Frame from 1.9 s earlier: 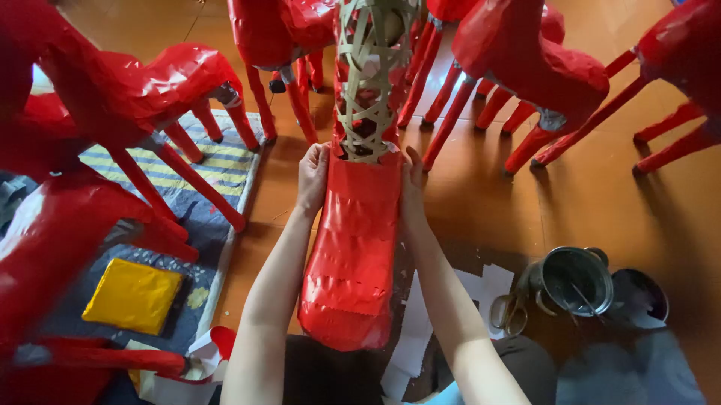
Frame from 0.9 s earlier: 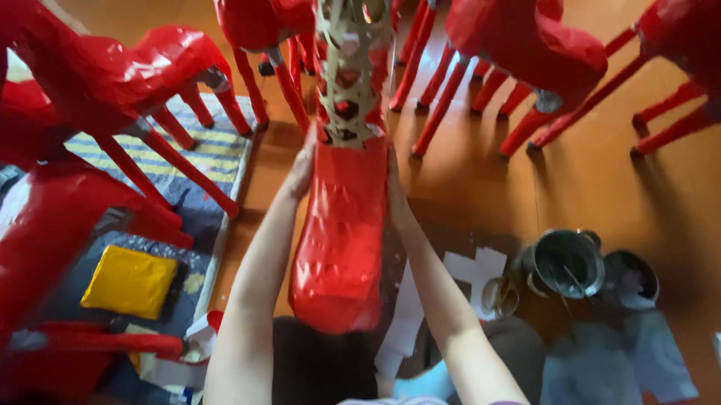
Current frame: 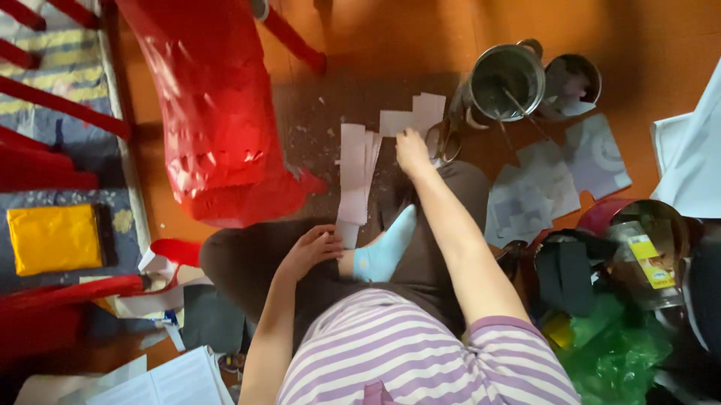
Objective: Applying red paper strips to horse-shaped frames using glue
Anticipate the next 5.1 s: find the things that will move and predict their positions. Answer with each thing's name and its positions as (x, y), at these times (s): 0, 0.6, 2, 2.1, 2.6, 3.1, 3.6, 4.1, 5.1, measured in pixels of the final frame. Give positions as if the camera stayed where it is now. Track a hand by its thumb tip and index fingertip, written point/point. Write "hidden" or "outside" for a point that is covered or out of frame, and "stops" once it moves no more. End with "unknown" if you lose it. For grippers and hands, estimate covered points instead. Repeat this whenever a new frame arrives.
thin glue applicator stick: (504, 129) (504, 129) (504, 129) (504, 129) (504, 129) (504, 129) (482, 136) (482, 110) (390, 216)
bunch of red and white paper strips: (426, 115) (433, 118) (385, 178) (384, 178) (405, 175) (397, 172) (396, 159) (421, 162) (421, 162)
left hand: (327, 234)/(335, 228) (327, 216)/(334, 211) (374, 172)/(371, 169) (377, 174)/(370, 164) (388, 188)/(387, 186) (373, 189)/(372, 147) (366, 175)/(372, 174) (365, 191)/(362, 186) (370, 187)/(372, 193)
right hand: (398, 145)/(399, 139) (430, 111)/(432, 104) (394, 183)/(395, 163) (408, 175)/(404, 165) (412, 168)/(416, 161) (509, 139)/(498, 132) (490, 124)/(485, 125) (479, 148)/(487, 128) (418, 242)/(408, 228)

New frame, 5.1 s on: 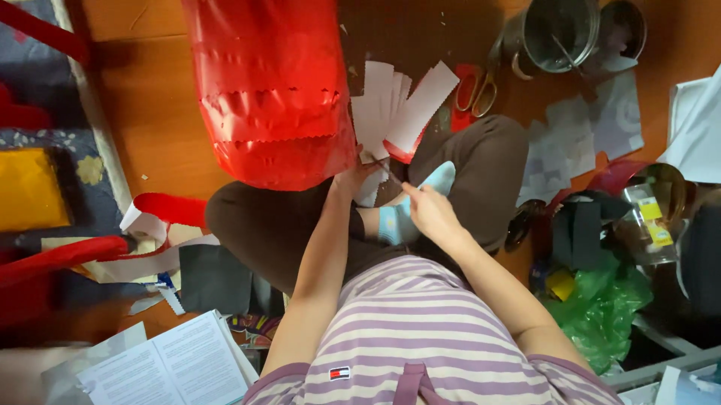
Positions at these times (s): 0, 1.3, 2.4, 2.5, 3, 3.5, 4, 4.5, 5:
thin glue applicator stick: (389, 173) (383, 123) (519, 87) (527, 75) (534, 56) (506, 95) (525, 66) (525, 62) (538, 63)
red paper strip with white back: (368, 127) (363, 134) (455, 31) (463, 21) (447, 43) stops
bunch of red and white paper strips: (419, 110) (419, 110) (419, 110) (419, 110) (419, 110) (419, 110) (419, 110) (398, 120) (404, 120)
left hand: (359, 139)/(359, 145) (352, 143)/(352, 152) (456, 60)/(455, 35) (457, 45)/(460, 26) (442, 71)/(426, 50) (389, 138)/(373, 117) (362, 132)/(366, 125) (372, 140)/(367, 148) (374, 145)/(373, 149)
right hand: (414, 201)/(403, 186) (405, 164)/(392, 144) (505, 107)/(515, 94) (501, 108)/(512, 95) (498, 109)/(509, 93) (502, 101)/(513, 93) (526, 76)/(517, 71) (506, 95)/(511, 86) (515, 94)/(519, 83)

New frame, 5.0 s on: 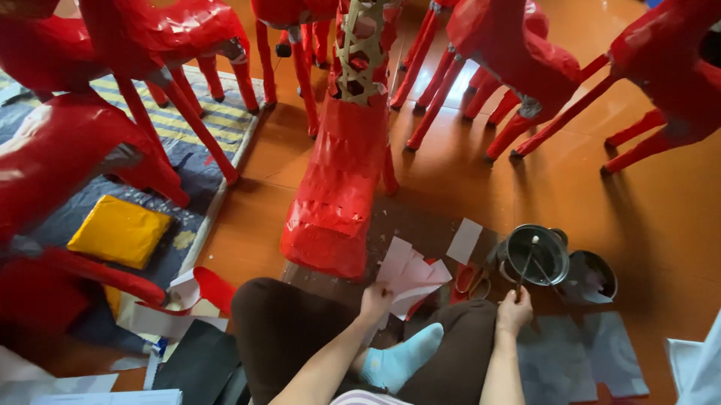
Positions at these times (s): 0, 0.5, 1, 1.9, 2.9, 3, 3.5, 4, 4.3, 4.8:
thin glue applicator stick: (526, 266) (529, 261) (521, 257) (389, 271) (391, 276) (383, 290) (400, 283) (452, 255) (522, 275) (527, 263)
red paper strip with white back: (393, 262) (377, 271) (377, 278) (377, 285) (380, 288) (381, 291) (380, 287) (384, 291) (394, 288) (394, 233)
left hand: (389, 292)/(388, 296) (375, 292)/(373, 290) (374, 293)/(371, 289) (378, 299)/(370, 292) (372, 299)/(370, 303) (373, 301)/(372, 304) (364, 310)/(371, 302) (366, 312)/(370, 301) (395, 294)/(393, 291) (374, 236)/(375, 228)
right hand: (514, 290)/(519, 285) (517, 287)/(517, 283) (502, 290)/(514, 281) (407, 300)/(400, 292) (404, 317)/(401, 301) (400, 324)/(396, 309) (407, 319)/(407, 307) (446, 285)/(448, 275) (529, 278)/(527, 274) (423, 238)/(422, 236)

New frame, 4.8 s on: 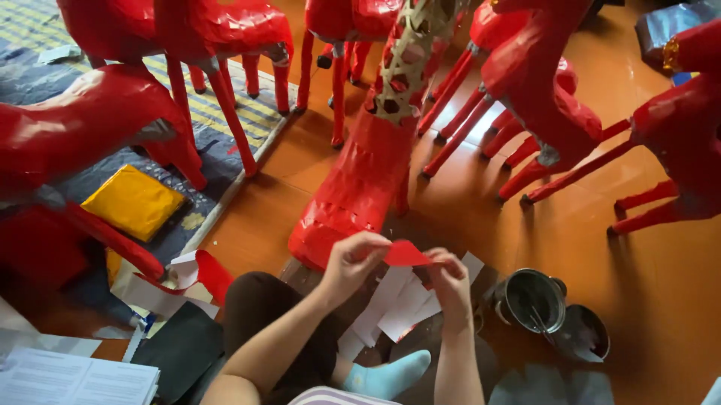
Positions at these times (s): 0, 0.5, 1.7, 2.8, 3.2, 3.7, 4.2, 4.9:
thin glue applicator stick: (540, 320) (540, 320) (540, 320) (540, 320) (527, 310) (513, 299) (520, 299) (493, 304)
red paper strip with white back: (407, 254) (384, 120) (378, 117) (378, 121) (368, 121) hidden hidden hidden
left hand: (391, 252)/(394, 245) (345, 95)/(353, 103) (351, 79)/(356, 89) (375, 66)/(390, 76) (306, 111)/(304, 103) (324, 304)/(324, 306) (380, 314)/(369, 305) (374, 307)/(373, 305)
right hand: (433, 264)/(432, 262) (435, 111)/(425, 114) (420, 94)/(409, 105) (420, 87)/(412, 71) (439, 164)/(430, 162) (494, 314)/(509, 312) (521, 326)/(520, 323) (490, 327)/(488, 321)

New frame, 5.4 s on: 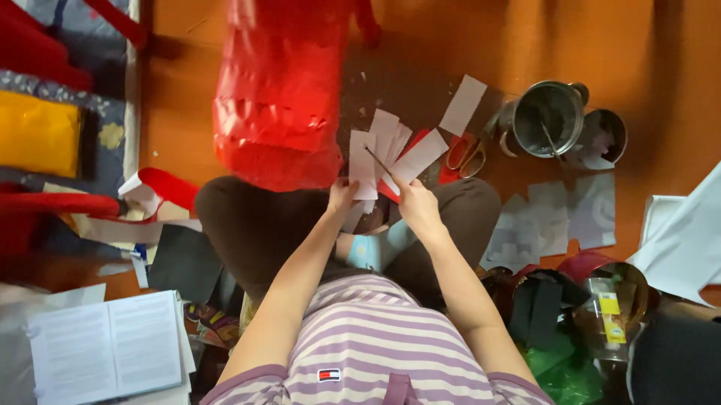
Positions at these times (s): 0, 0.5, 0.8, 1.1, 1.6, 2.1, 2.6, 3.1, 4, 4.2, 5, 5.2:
thin glue applicator stick: (381, 164) (381, 197) (391, 208) (393, 195) (375, 164) (369, 162) (530, 134) (535, 138) (545, 147) stops
red paper strip with white back: (363, 164) (364, 164) (360, 159) (363, 167) (363, 178) (360, 177) (362, 187) (360, 181) (343, 106) outside outside outside
left hand: (361, 178)/(354, 177) (363, 176)/(361, 180) (354, 167)/(359, 167) (356, 179)/(357, 182) (356, 188)/(362, 191) (352, 188)/(358, 189) (358, 180)/(361, 183) (358, 171)/(361, 161) (273, 128)/(282, 118) outside outside outside
right hand: (405, 194)/(395, 182) (402, 225)/(393, 210) (414, 242)/(405, 223) (413, 228)/(403, 204) (391, 196)/(380, 179) (382, 191)/(380, 194) (517, 163)/(522, 144) (371, 200)/(361, 196) (416, 96)/(412, 96) outside outside outside

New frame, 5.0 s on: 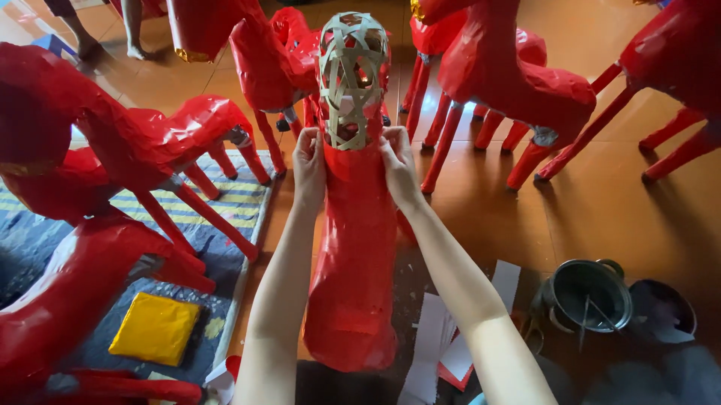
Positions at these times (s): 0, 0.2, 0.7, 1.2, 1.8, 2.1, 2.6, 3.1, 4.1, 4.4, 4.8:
thin glue applicator stick: (584, 321) (584, 321) (584, 321) (584, 321) (584, 321) (584, 321) (584, 321) (584, 321) (583, 314) (578, 305) (518, 315)
red paper strip with white back: (457, 356) (457, 356) (457, 356) (457, 356) (457, 356) (457, 356) (468, 338) (473, 335) (467, 340) (428, 345) (420, 346)
left hand: (319, 132)/(326, 136) (326, 131)/(332, 124) (312, 144)/(318, 125) (320, 122)/(341, 120) (325, 126)/(344, 131) (310, 154)/(311, 146) (324, 369)/(326, 369) (428, 393)/(430, 390) (446, 365)/(439, 341) (421, 380)/(415, 348) (413, 359)/(413, 359)
right hand: (378, 140)/(377, 138) (378, 141)/(374, 121) (389, 150)/(393, 120) (379, 156)/(375, 129) (378, 157)/(370, 127) (415, 174)/(414, 169) (459, 349)/(460, 344) (453, 362)/(456, 351) (550, 332)/(564, 327) (583, 335)/(587, 337) (535, 352)/(526, 332)

